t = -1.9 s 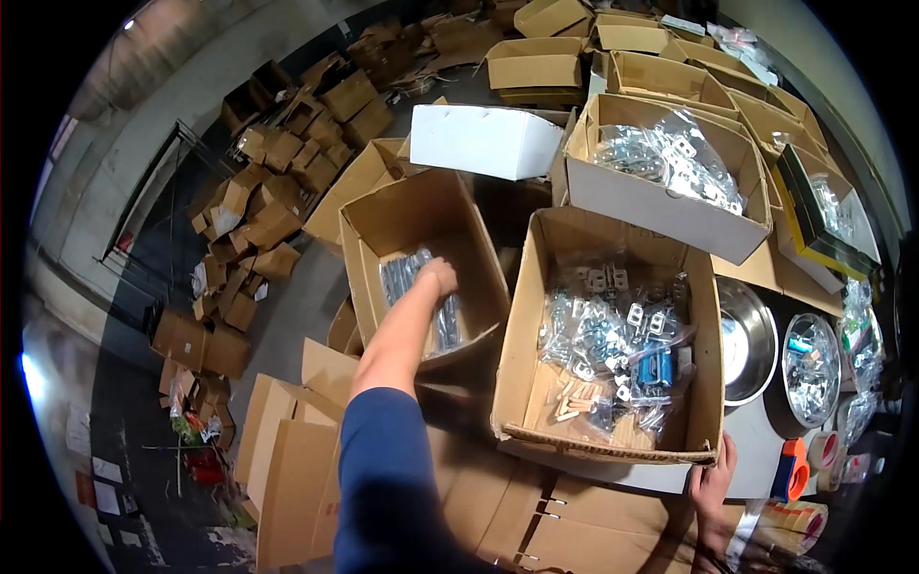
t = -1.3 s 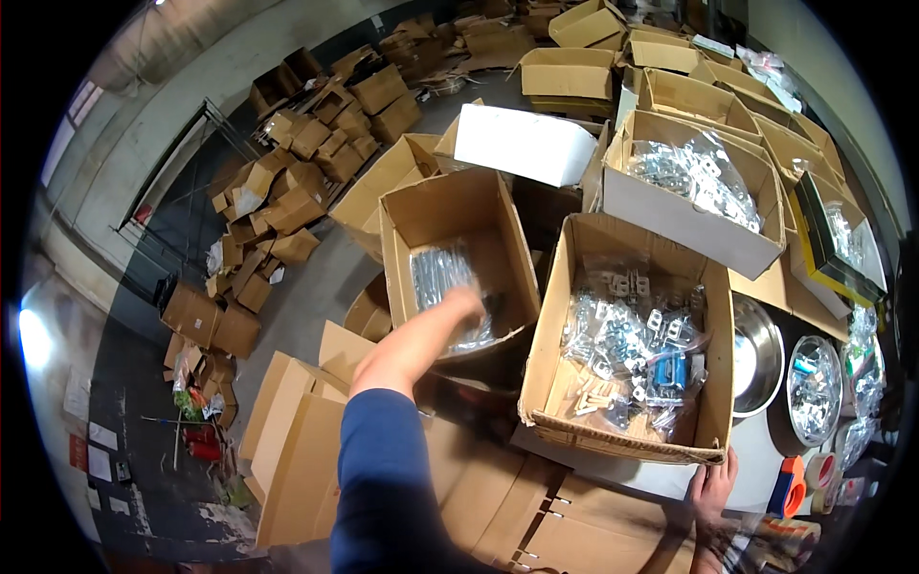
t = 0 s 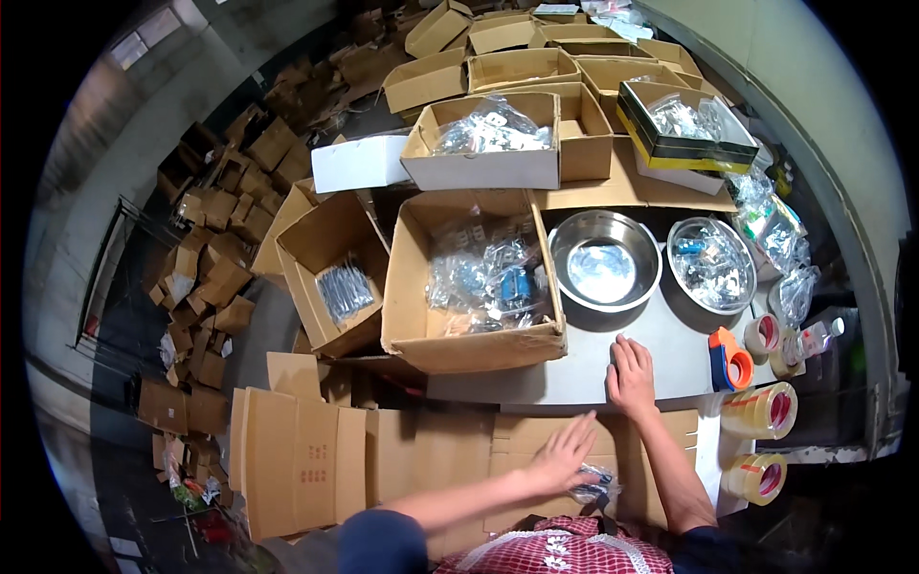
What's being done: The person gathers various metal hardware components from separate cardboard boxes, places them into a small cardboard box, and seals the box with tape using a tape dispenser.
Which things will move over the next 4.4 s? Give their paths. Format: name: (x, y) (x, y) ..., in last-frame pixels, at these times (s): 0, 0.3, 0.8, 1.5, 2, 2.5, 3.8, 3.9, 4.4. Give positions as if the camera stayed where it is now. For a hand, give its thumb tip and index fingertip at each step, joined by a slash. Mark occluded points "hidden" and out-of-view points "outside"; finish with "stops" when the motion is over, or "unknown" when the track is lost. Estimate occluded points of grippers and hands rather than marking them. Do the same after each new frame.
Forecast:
small white box of bagged metal hardware: (482, 142) (482, 142) (482, 150) (553, 472) (613, 376) (574, 385) stops
large brown box of bagged metal hardware: (475, 280) (475, 280) (475, 280) (475, 280) (475, 280) (474, 271) (607, 322) (608, 322) (613, 314)
left hand: (596, 472)/(597, 430) (536, 252)/(526, 220) (467, 174)/(478, 172) (500, 501)/(505, 487) (617, 406)/(622, 401) (516, 413)/(526, 402) (480, 256)/(462, 258) (480, 256)/(462, 256) (465, 247)/(466, 248)
right hand: (615, 368)/(617, 346) (616, 370)/(620, 347) (609, 368)/(613, 349) (625, 401)/(600, 399) (707, 424)/(718, 398) (545, 341)/(530, 319) (685, 436)/(689, 421) (684, 435)/(688, 421) (670, 425)/(681, 414)

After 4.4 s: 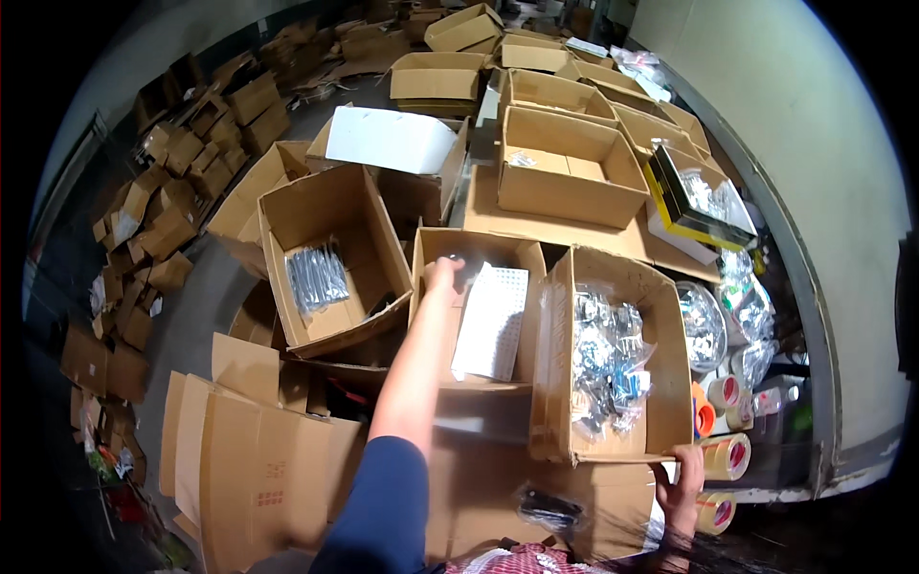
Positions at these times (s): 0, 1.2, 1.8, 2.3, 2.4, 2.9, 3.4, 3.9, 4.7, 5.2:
large brown box of bagged metal hardware: (613, 357) (585, 327) (585, 327) (585, 327) (585, 327) (585, 327) (585, 327) (576, 320) (593, 329) (588, 322)
white label sheet: (491, 323) hidden (456, 275) (425, 300) (431, 310) stops
small stack of dark metal plates: (457, 268) (673, 442) hidden hidden hidden hidden hidden hidden hidden hidden
left hand: (450, 259)/(448, 260) (530, 246)/(534, 229) (476, 303)/(466, 268) (445, 281)/(441, 262) (478, 280)/(476, 261) (502, 296)/(488, 274) (491, 309)/(486, 278) (491, 299)/(485, 276) (497, 302)/(495, 286) (494, 307)/(492, 298)
right hand: (655, 461)/(669, 453) (684, 432)/(678, 428) (656, 395)/(662, 386) (657, 393)/(668, 378) (660, 396)/(671, 383) (659, 397)/(672, 385) (680, 390)/(690, 375) (643, 373)/(634, 361) (641, 393)/(625, 386) (639, 392)/(623, 382)

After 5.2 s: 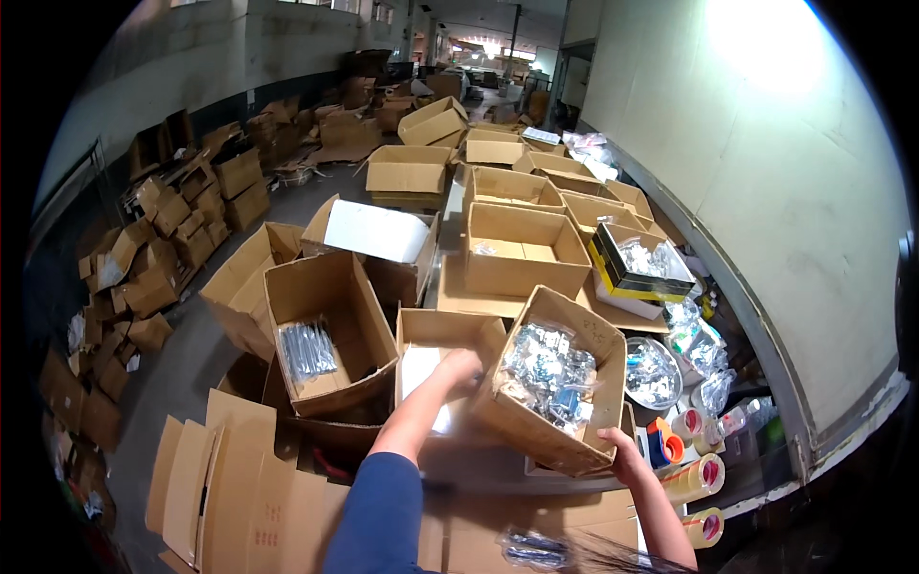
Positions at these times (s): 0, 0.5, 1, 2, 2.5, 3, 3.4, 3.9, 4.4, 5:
small white box of bagged metal hardware: (543, 468) (543, 468) (543, 468) (543, 468) (543, 468) (576, 434) (568, 439) stops
large brown box of bagged metal hardware: (551, 379) (552, 381) (517, 379) (486, 362) stops
stack of dark metal plates: hidden hidden (381, 399) (557, 512) (602, 532) (589, 527) (605, 516) (624, 442) (625, 444) (618, 434)
left hand: (471, 381)/(469, 373) (474, 357)/(472, 344) (373, 396)/(372, 367) (577, 545)/(573, 532) (585, 544)/(597, 526) (586, 533)/(586, 533) (605, 525)/(605, 516) (609, 462)/(613, 424) (606, 468)/(615, 426) (599, 458)/(605, 435)
right hand: (603, 433)/(589, 430) (604, 445)/(593, 437) (530, 435)/(552, 413) (563, 561)/(573, 524) (604, 538)/(603, 519) (596, 468)/(601, 447) (618, 464)/(616, 452) (617, 470)/(626, 450) (614, 473)/(621, 453) (617, 448)/(625, 431)

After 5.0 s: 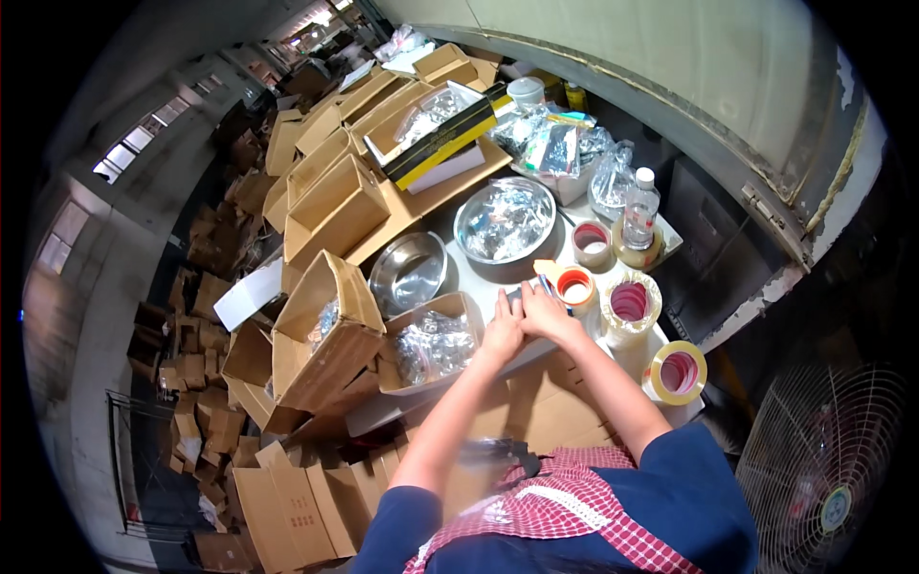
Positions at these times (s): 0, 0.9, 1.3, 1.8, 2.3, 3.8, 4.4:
dark square metal plate: hidden hidden hidden hidden hidden (473, 428) (498, 434)
left hand: (532, 326)/(518, 302) (535, 330)/(504, 295) (527, 324)/(505, 304) (525, 324)/(508, 302) (528, 323)/(511, 304) (517, 466)/(518, 451) (478, 471)/(470, 448)
right hand: (521, 315)/(529, 289) (524, 316)/(533, 309) (546, 311)/(541, 296) (548, 321)/(541, 308) (546, 326)/(541, 321) (479, 424)/(482, 434) (512, 432)/(510, 427)

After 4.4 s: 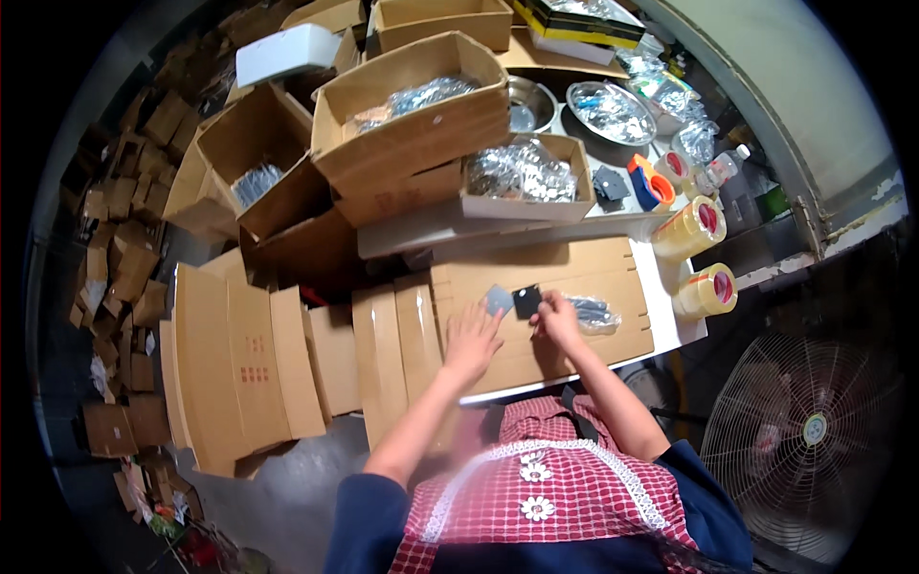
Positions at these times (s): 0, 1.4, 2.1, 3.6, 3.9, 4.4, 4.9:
clear bag of dark metal rods: (590, 313) (590, 313) (579, 306) (492, 291) (485, 295) (484, 304) (480, 309)
dark square metal plate: (527, 301) (495, 299) (495, 302) (510, 325) stops
dark square metal plate: (497, 300) (468, 307) (467, 311) (463, 326) (475, 327) (477, 334) (476, 339)
left hand: (494, 339)/(494, 310) (477, 336)/(473, 312) (467, 334)/(453, 309) (513, 348)/(505, 316) (483, 342)/(469, 318) (478, 352)/(464, 334) (474, 347)/(462, 333)
right hand: (541, 304)/(537, 299) (501, 317)/(497, 299) (597, 329)/(600, 289) (519, 298)/(515, 277) (515, 305)/(511, 284) (519, 308)/(504, 292) (515, 313)/(500, 290)

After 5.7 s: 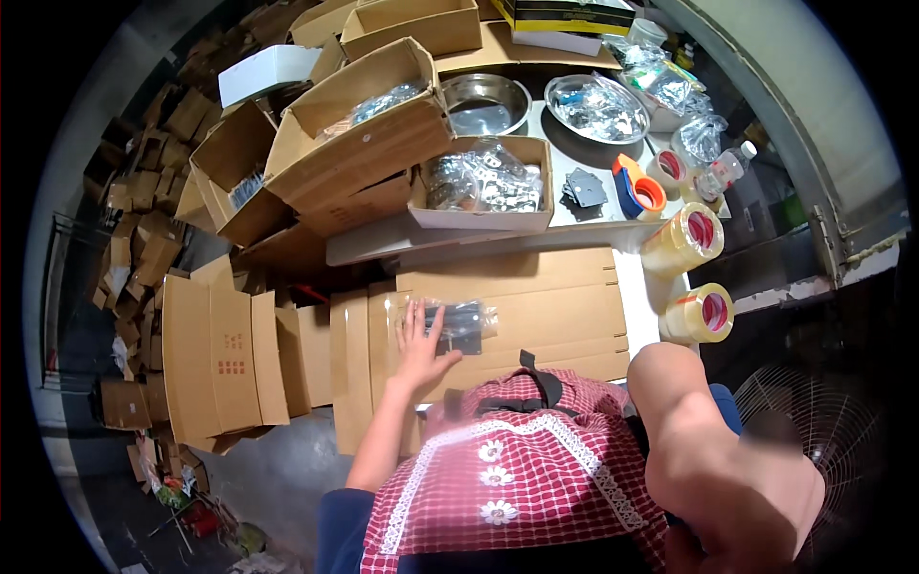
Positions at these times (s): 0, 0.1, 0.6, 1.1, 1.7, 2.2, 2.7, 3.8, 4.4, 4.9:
left hand: (460, 356)/(443, 308) (456, 352)/(436, 307) (455, 346)/(437, 311) (458, 346)/(446, 317) (457, 348)/(449, 329) (455, 348)/(448, 330) (452, 348)/(447, 332) (450, 339)/(446, 326) (446, 336)/(445, 325) (427, 335)/(428, 323)
right hand: outside outside outside outside outside outside outside (662, 495)/(646, 485) (683, 431)/(657, 425) (512, 212)/(510, 199)

